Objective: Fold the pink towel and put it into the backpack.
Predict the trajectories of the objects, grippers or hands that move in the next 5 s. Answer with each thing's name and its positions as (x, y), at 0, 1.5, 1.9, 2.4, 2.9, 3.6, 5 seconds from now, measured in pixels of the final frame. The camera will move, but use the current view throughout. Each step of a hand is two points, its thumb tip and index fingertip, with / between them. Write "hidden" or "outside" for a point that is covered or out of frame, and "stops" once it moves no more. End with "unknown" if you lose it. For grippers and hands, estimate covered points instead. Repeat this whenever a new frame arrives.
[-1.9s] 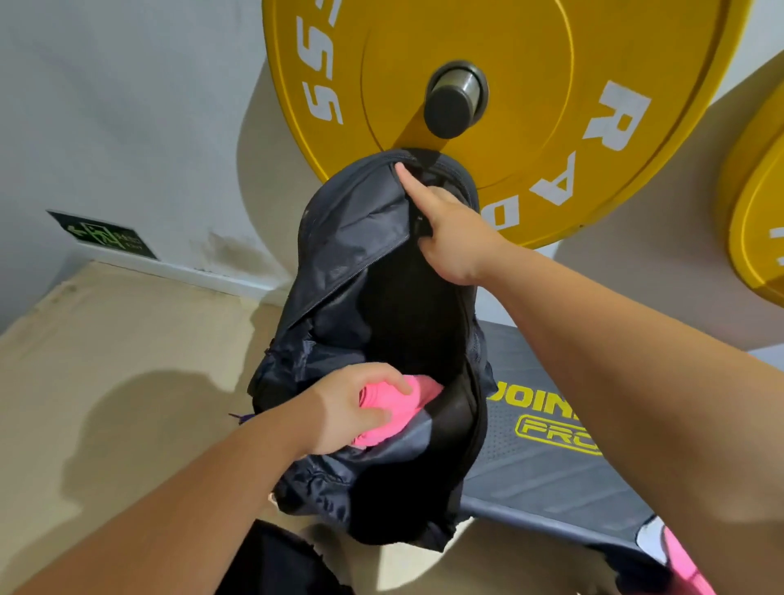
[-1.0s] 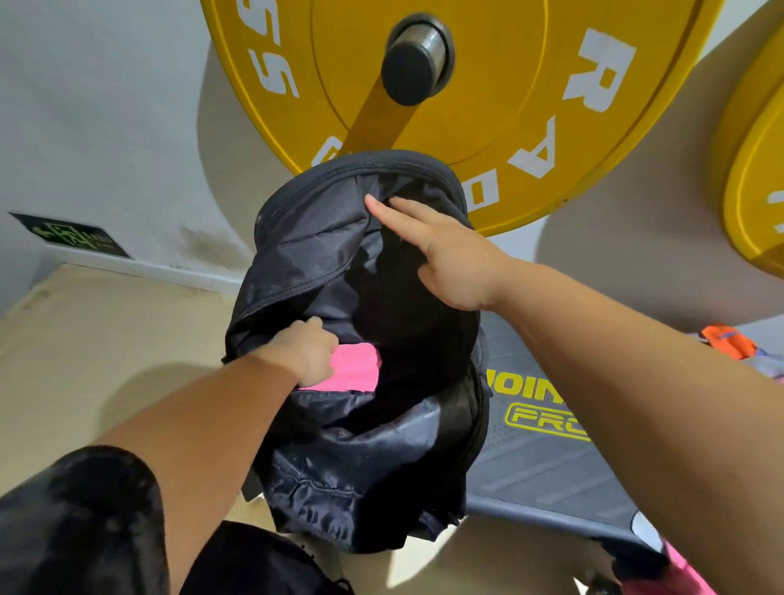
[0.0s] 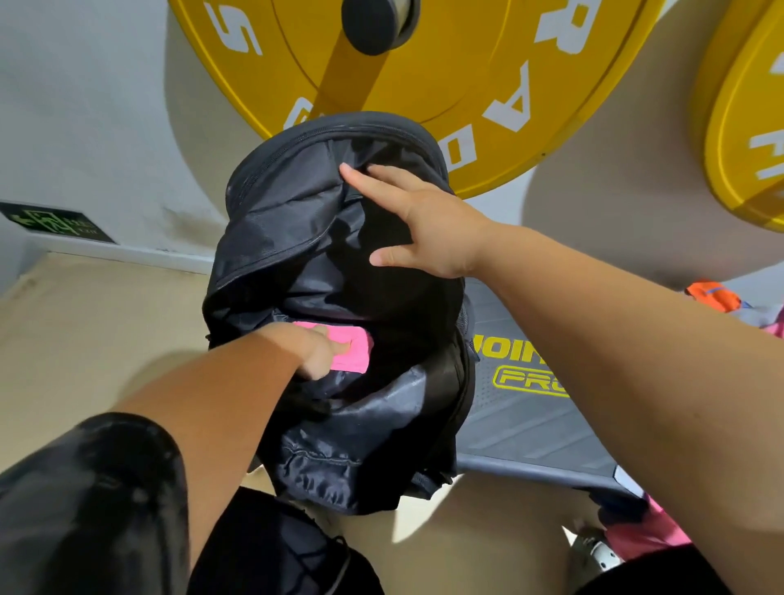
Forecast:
small folded bright pink cloth: (337, 346) (297, 327) stops
pink towel: (647, 530) outside outside outside outside outside (693, 397)
black backpack: (343, 313) (322, 300) stops
left hand: (311, 365)/(348, 334) (759, 491)/(729, 445) (764, 440)/(757, 427) (740, 381)/(757, 390) (740, 406)/(735, 407) (594, 363)/(596, 389) (538, 278)/(533, 286)
right hand: (373, 259)/(348, 162) outside/(762, 441) outside/(781, 389) (764, 419)/(753, 391) (774, 454)/outside outside (778, 321)/(750, 309)

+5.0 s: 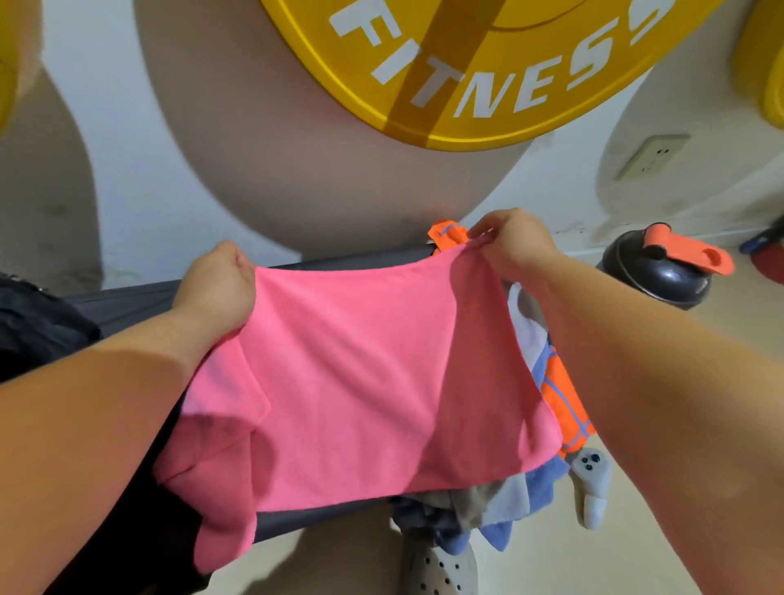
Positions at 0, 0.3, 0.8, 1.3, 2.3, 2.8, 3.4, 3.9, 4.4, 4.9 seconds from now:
pink towel: (361, 380) (359, 390) (359, 383) (378, 380) (387, 392) (383, 385) (391, 384) (415, 373) (421, 373) (427, 379)
left hand: (240, 262)/(241, 273) (274, 304)/(260, 281) (292, 430)/(268, 383) (239, 433)/(223, 410) (263, 389)/(257, 388) (215, 418)/(207, 429) (400, 441)/(411, 421) (439, 421)/(448, 398) (470, 430)/(484, 402) (405, 390)/(405, 392)
right hand: (491, 247)/(468, 240) (432, 267)/(437, 242) (408, 340)/(422, 292) (318, 422)/(316, 365) (317, 345)/(298, 315) (286, 324)/(259, 306) (414, 315)/(398, 311) (438, 272)/(416, 255) (466, 318)/(441, 297) (420, 302)/(418, 282)

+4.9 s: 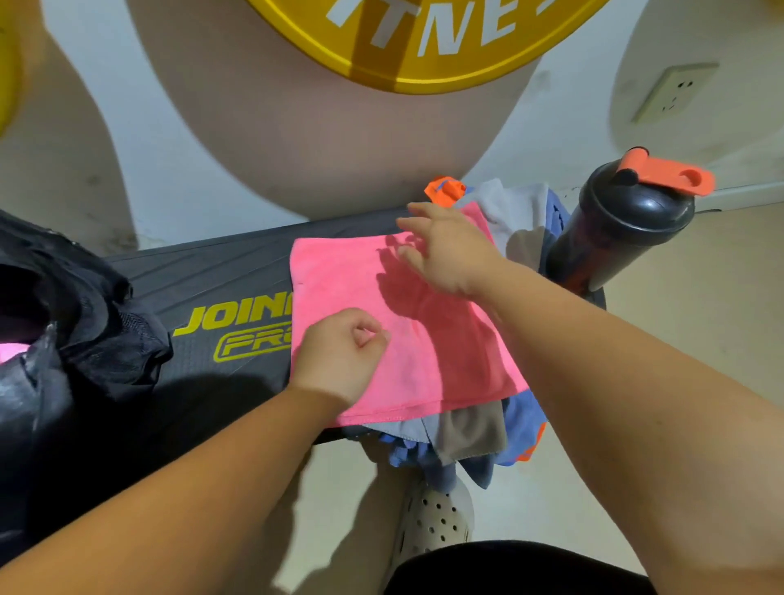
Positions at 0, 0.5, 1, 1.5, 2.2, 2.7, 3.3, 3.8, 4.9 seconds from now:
pink towel: (404, 321) (383, 326) (375, 325) (295, 337) (315, 335) (315, 336) (317, 330) (325, 331) (337, 344)
left hand: (383, 332)/(382, 333) (310, 372)/(282, 388) (293, 392)/(278, 391) (195, 406)/(197, 388) (394, 386)/(373, 383) (393, 409)/(388, 386) (400, 388)/(397, 384) (416, 392)/(417, 391) (250, 278)/(249, 259)
right hand: (400, 249)/(402, 232) (296, 294)/(287, 272) (279, 279)/(295, 254) (186, 288)/(198, 259) (377, 263)/(382, 284) (364, 283)/(358, 277) (367, 260)/(368, 259) (391, 274)/(390, 271) (398, 238)/(391, 231)

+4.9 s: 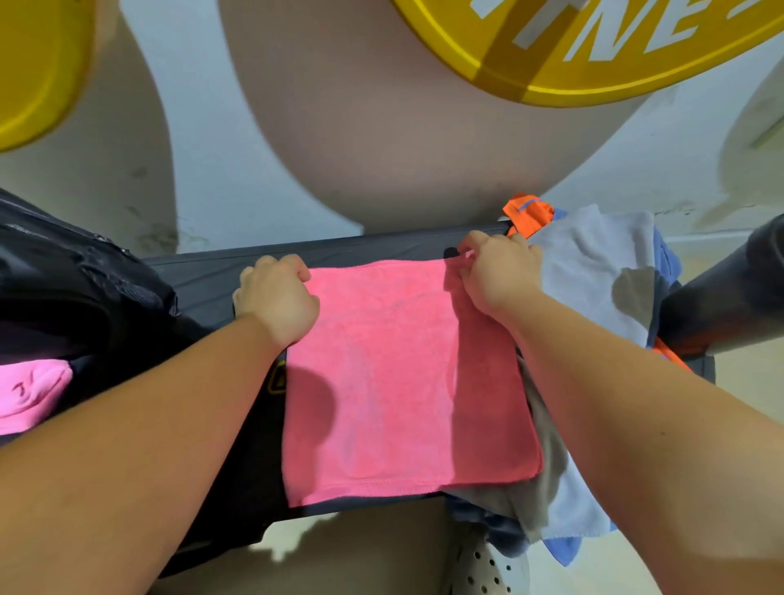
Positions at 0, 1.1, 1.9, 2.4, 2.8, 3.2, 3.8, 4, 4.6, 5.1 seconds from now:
pink towel: (402, 380) outside outside outside outside (373, 544) (375, 400) (373, 355) (373, 381) (373, 387)
left hand: (307, 297)/(306, 274) outside outside (198, 585)/outside outside (187, 437)/(177, 440) (263, 277)/(269, 273) (262, 252)/(269, 242) (261, 324)/(275, 316) (259, 430)/(278, 416)
right hand: (475, 263)/(466, 253) (783, 513)/outside outside outside (712, 590)/(715, 588) (572, 445)/(583, 439) (478, 261)/(487, 259) (478, 237)/(486, 236) (497, 343)/(504, 335) (473, 414)/(482, 414)

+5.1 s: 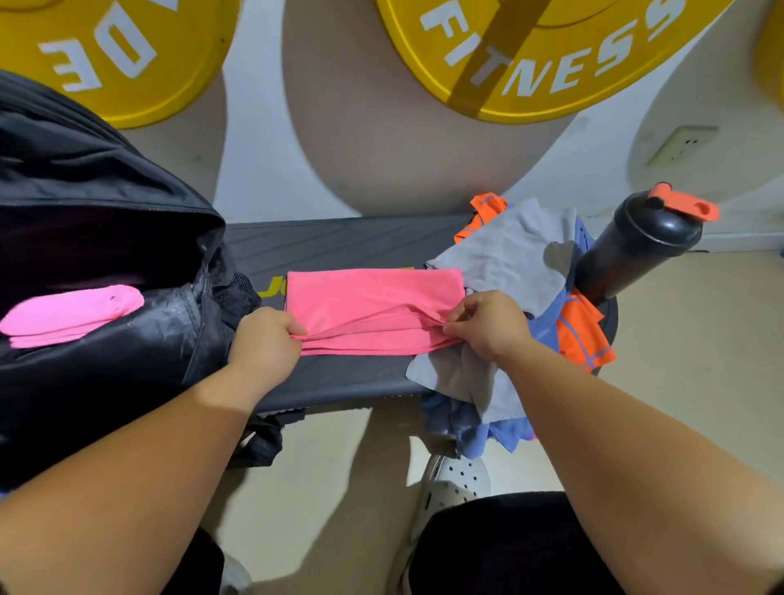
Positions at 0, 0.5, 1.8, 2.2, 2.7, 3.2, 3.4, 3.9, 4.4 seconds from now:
pink towel: (374, 312) (372, 313) (363, 315) (363, 312) (374, 312) (428, 312) (426, 311) (424, 311) (409, 313)
left hand: (288, 341)/(302, 335) (293, 345)/(282, 362) (343, 313)/(314, 275) (340, 314)/(313, 271) (319, 312)/(329, 280) (434, 317)/(444, 278) (442, 306)/(459, 288) (430, 325)/(414, 281) (411, 311)/(378, 272)
right hand: (445, 332)/(451, 330) (439, 332)/(464, 337) (367, 305)/(384, 269) (362, 309)/(382, 268) (354, 317)/(369, 279) (464, 302)/(458, 261) (458, 304)/(442, 272) (452, 296)/(448, 287) (423, 312)/(417, 273)

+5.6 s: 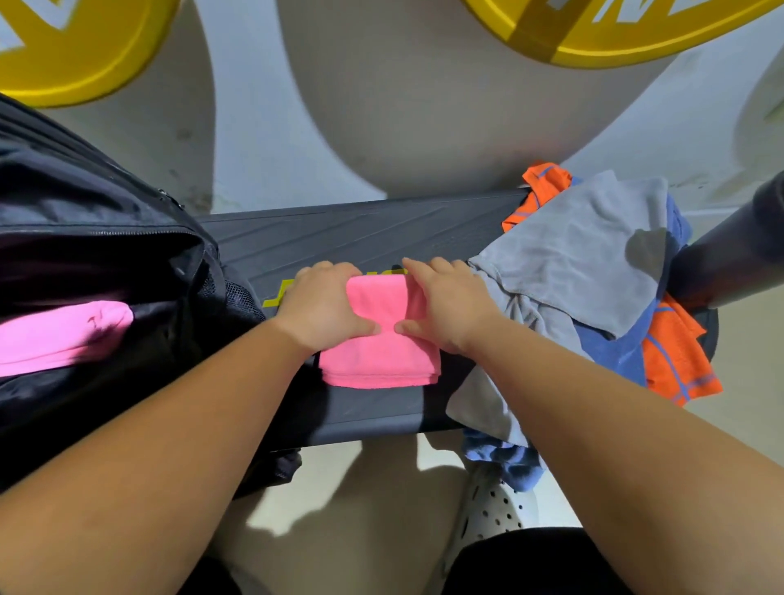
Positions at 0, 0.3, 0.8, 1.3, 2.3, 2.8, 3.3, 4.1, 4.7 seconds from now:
pink towel: (380, 331) (406, 323) (417, 341) (407, 341) (413, 350) (160, 378) outside (97, 288) (159, 338)
black backpack: (110, 307) (110, 307) (110, 307) (110, 307) (110, 307) (110, 307) (110, 307) (141, 322) (160, 323)
left hand: (379, 330)/(361, 284) (373, 309)/(367, 299) (395, 325)/(388, 326) (402, 324)/(388, 284) (417, 348)/(386, 331) (118, 392)/(101, 357) outside (76, 294)/(81, 269) (120, 351)/(168, 314)
right hand: (395, 329)/(408, 257) (429, 310)/(437, 283) (440, 308)/(458, 327) (418, 316)/(429, 293) (444, 340)/(425, 275) (269, 348)/(233, 356) (38, 352)/(8, 342) (42, 133)/outside (87, 152)/outside

